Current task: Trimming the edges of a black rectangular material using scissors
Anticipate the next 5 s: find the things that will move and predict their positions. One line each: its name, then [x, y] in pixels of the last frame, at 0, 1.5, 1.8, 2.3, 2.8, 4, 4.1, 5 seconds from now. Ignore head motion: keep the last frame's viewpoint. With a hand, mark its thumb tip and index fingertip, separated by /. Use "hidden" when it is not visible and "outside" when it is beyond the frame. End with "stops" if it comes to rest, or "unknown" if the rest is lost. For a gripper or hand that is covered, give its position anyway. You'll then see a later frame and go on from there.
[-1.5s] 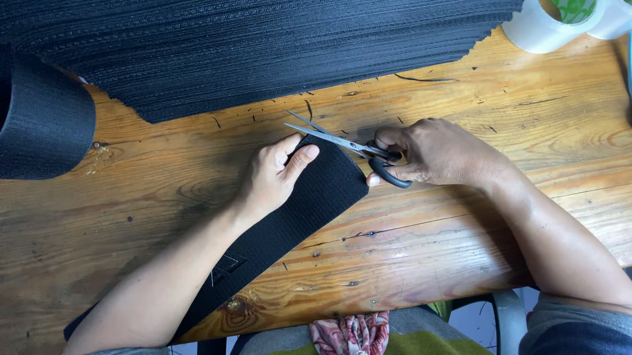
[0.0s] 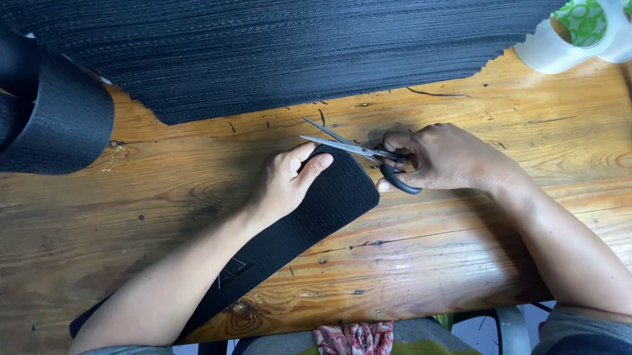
left hand: [327, 158]/[320, 165] [325, 159]/[325, 153] [325, 160]/[324, 155] [328, 161]/[320, 168] [330, 161]/[319, 169] [330, 159]/[313, 175] [331, 159]/[315, 173] [333, 159]/[318, 172]
right hand: [386, 180]/[390, 155] [391, 178]/[397, 161] [393, 174]/[398, 158] [396, 171]/[397, 156] [395, 168]/[398, 152] [398, 163]/[407, 151] [398, 162]/[409, 150] [409, 155]/[411, 144]

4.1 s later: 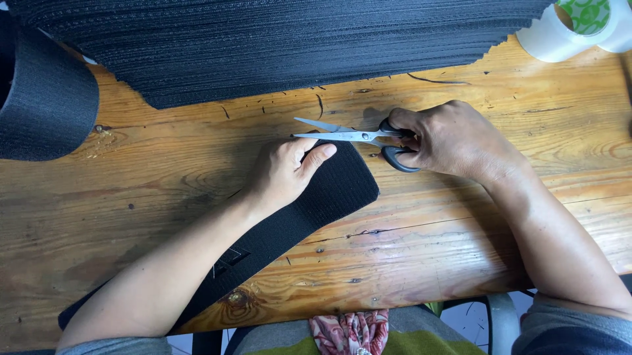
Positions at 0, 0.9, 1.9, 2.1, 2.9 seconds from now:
black-handled scissors: [365, 136] [369, 137] [384, 128] [375, 133] [382, 134]
left hand: [332, 147]/[315, 162] [334, 147]/[317, 161] [329, 146]/[297, 161] [328, 145]/[299, 162] [326, 146]/[305, 163]
right hand: [399, 151]/[411, 139] [410, 145]/[412, 134] [401, 164]/[407, 147] [393, 170]/[405, 156] [403, 160]/[404, 161]

